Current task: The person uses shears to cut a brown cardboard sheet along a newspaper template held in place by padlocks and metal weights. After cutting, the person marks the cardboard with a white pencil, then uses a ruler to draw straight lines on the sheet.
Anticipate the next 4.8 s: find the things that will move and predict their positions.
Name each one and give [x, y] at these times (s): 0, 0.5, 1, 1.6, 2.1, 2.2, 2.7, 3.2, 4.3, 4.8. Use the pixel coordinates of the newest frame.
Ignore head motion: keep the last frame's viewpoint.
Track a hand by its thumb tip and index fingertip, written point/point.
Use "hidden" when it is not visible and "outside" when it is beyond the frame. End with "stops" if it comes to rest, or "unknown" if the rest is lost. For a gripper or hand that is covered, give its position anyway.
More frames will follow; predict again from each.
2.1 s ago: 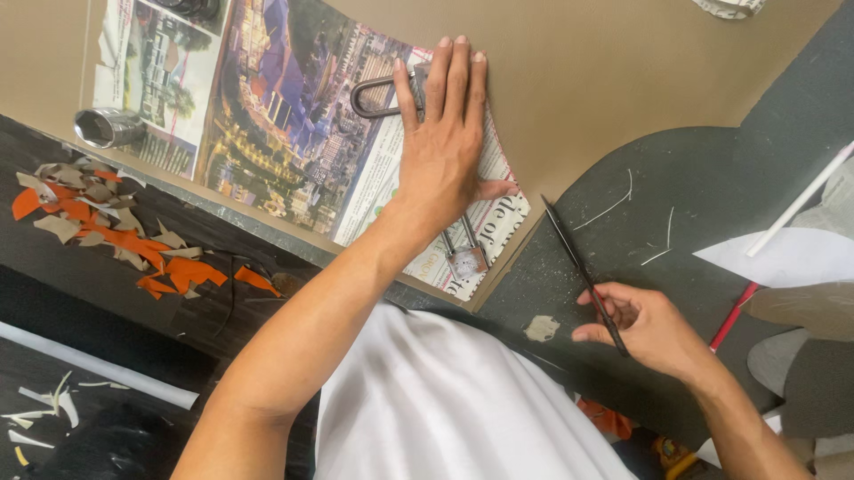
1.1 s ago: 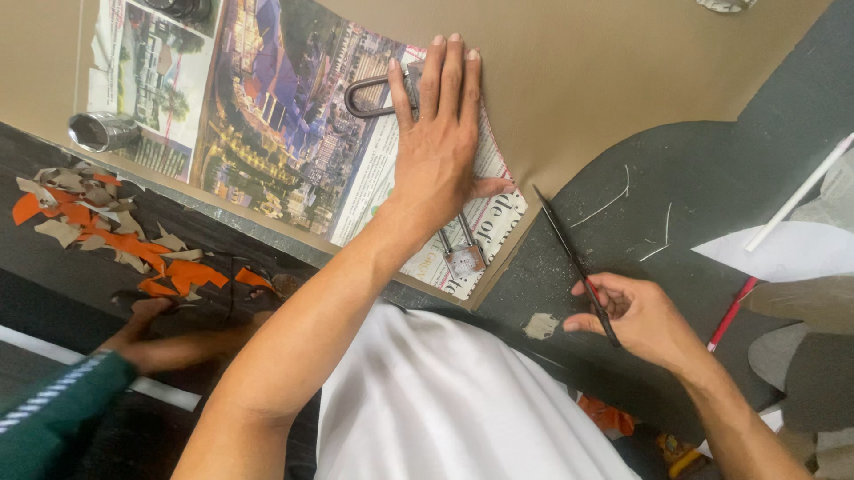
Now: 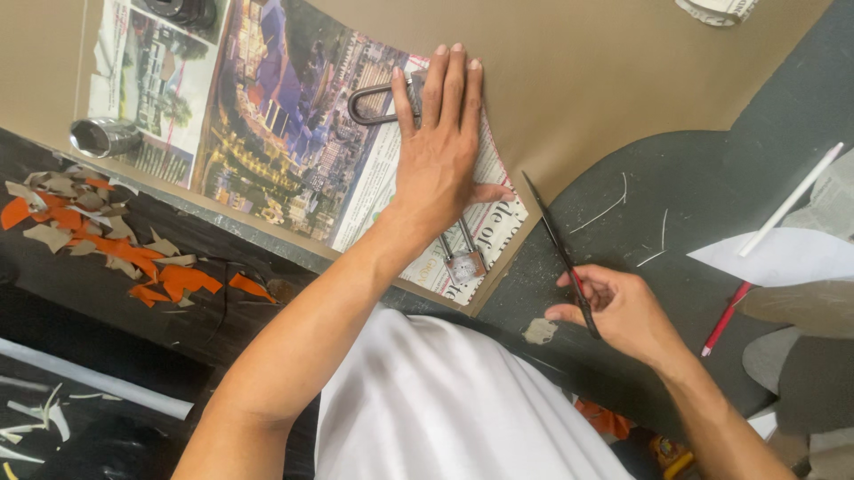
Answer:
black shears with red and black handles: [563, 256] [560, 249] [559, 247] [550, 234] [546, 228] [543, 226] [534, 218] [525, 208] [505, 192] [500, 184]
left hand: [506, 208]/[472, 62] [507, 207]/[470, 63] [493, 149]/[476, 66] [487, 147]/[479, 72] [486, 144]/[484, 75] [486, 143]/[482, 77] [478, 135]/[478, 79] [477, 132]/[476, 78] [469, 129]/[471, 78] [467, 123]/[469, 78]
right hand: [552, 318]/[564, 296] [546, 311]/[559, 289] [542, 304]/[556, 286] [533, 294]/[549, 276] [526, 288]/[541, 275] [523, 285]/[537, 271] [512, 277]/[519, 262] [499, 267]/[509, 256] [477, 251]/[486, 244] [468, 241]/[476, 237]

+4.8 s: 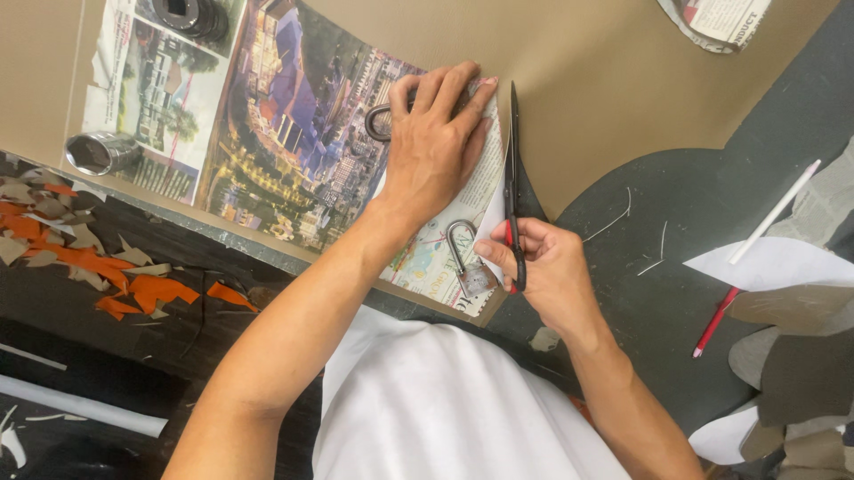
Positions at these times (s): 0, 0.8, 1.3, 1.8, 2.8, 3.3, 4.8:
black shears with red and black handles: [514, 189] [508, 172] [504, 162] [539, 156] [659, 38] [654, 33] [625, 47]
left hand: [485, 126]/[491, 81] [480, 116]/[489, 77] [479, 117]/[487, 73] [485, 113]/[495, 61] [501, 104]/[510, 45] [501, 108]/[513, 44] [499, 112]/[510, 50]
right hand: [480, 246]/[487, 241] [470, 228]/[480, 226] [465, 217]/[472, 215] [535, 208]/[526, 208] [727, 65]/[688, 52] [718, 62]/[683, 43] [672, 97]/[664, 70]

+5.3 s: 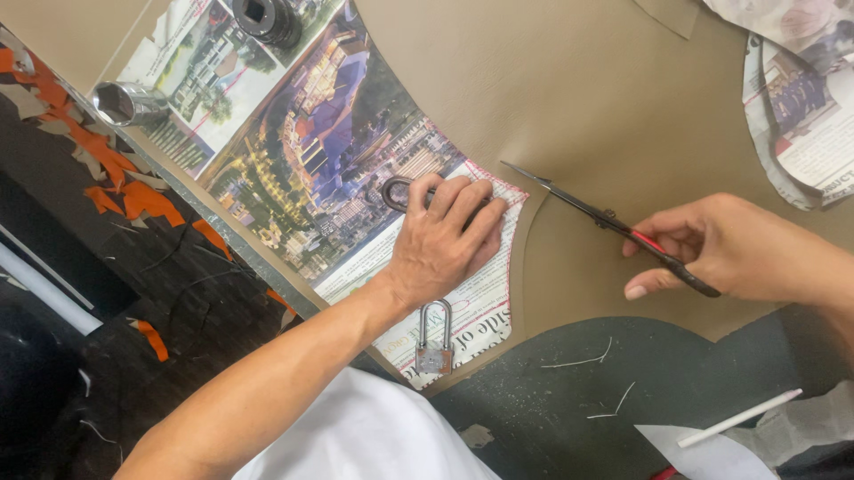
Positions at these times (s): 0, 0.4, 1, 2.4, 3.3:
black shears with red and black handles: [614, 225] [598, 224] [579, 226] [526, 206] [526, 206]
left hand: [497, 227]/[502, 201] [500, 225]/[500, 207] [429, 179]/[419, 133] [418, 167]/[393, 109] [379, 76]/outside
right hand: [627, 297]/[641, 262] [604, 295]/[626, 265] [573, 294]/[591, 267] [518, 275]/[533, 252] [516, 269]/[535, 251]

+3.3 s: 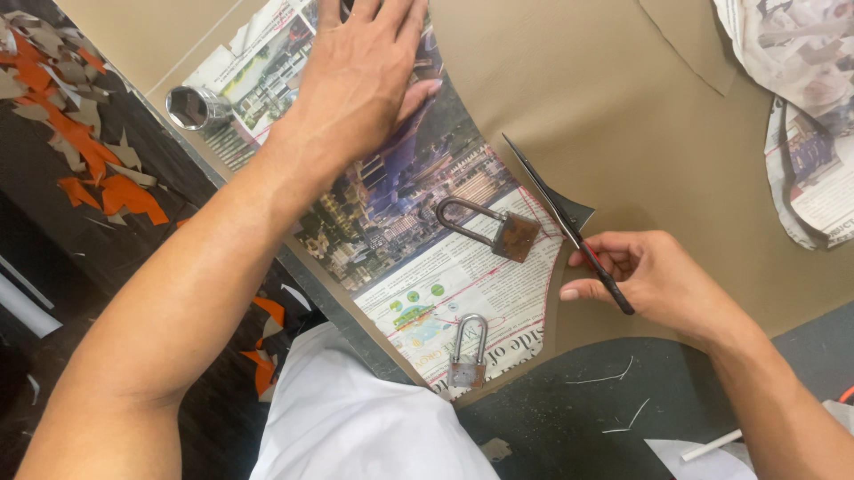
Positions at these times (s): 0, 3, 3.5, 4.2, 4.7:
black shears with red and black handles: [570, 227] [577, 230] [563, 227] [548, 217] [533, 202]
right hand: [560, 289]/[573, 271] [566, 297]/[587, 277] [551, 293]/[572, 275] [536, 287]/[552, 269] [520, 273]/[539, 262]

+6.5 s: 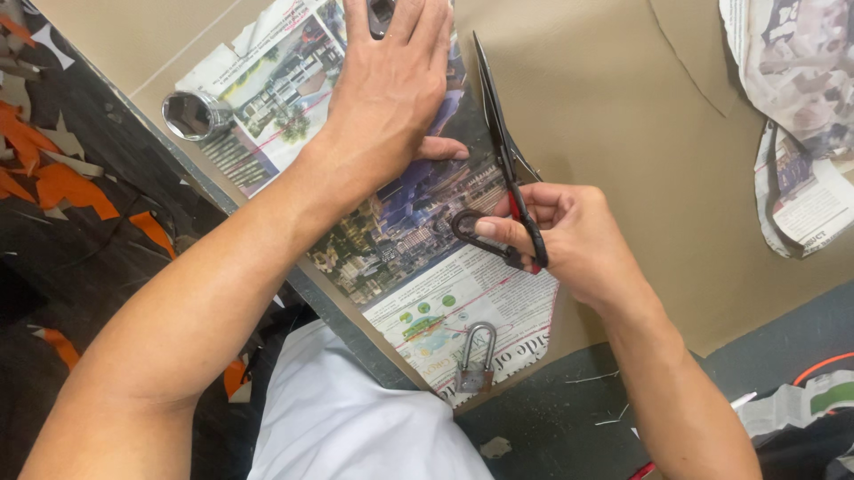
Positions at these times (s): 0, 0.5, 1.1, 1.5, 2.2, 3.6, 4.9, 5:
black shears with red and black handles: [507, 157] [492, 144] [478, 120] [493, 109] [660, 111] [662, 83] [564, 86] [550, 89]
left hand: [457, 158]/[436, 8] [455, 159]/[436, 11] [451, 157]/[437, 11] [463, 154]/[453, 2] [505, 210]/[485, 74] [506, 198]/[487, 53] [506, 143]/[480, 95] [490, 128]/[470, 91]
right hand: [481, 226]/[490, 221] [464, 211]/[475, 209] [444, 184]/[453, 182] [467, 177]/[466, 170] [710, 164]/[679, 135] [728, 119]/[692, 92] [583, 138]/[596, 116] [572, 145]/[587, 122]

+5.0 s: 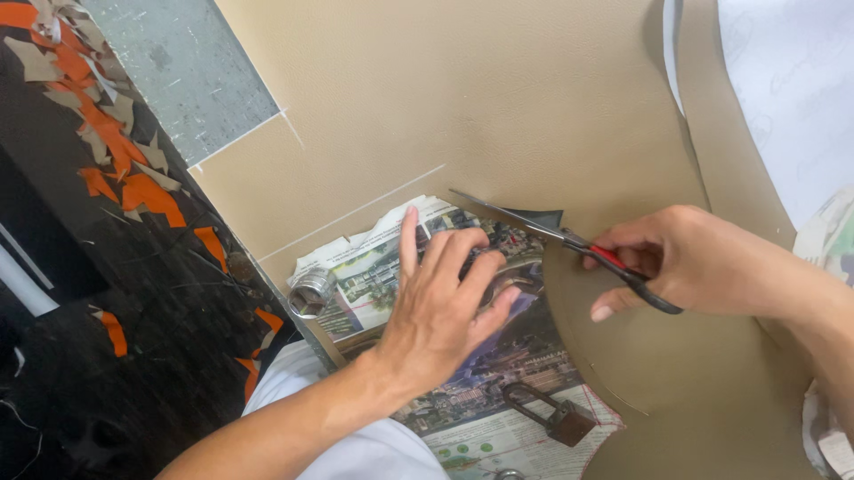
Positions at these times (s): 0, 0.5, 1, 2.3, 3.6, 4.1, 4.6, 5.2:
black shears with red and black handles: [574, 243] [538, 242] [633, 354] [219, 335] [227, 282] [258, 261] [278, 246] [297, 241]
left hand: [514, 300]/[499, 266] [502, 300]/[496, 269] [434, 334]/[409, 272] [212, 254]/[310, 217] [211, 251]/[307, 197] [208, 246]/[304, 193] stops
right hand: [589, 317]/[605, 275] [563, 318]/[594, 284] [597, 421]/[602, 384] [152, 380]/[185, 346] [132, 300]/[177, 289] [160, 279]/[200, 270] [187, 266]/[221, 256] [205, 253]/[236, 250]

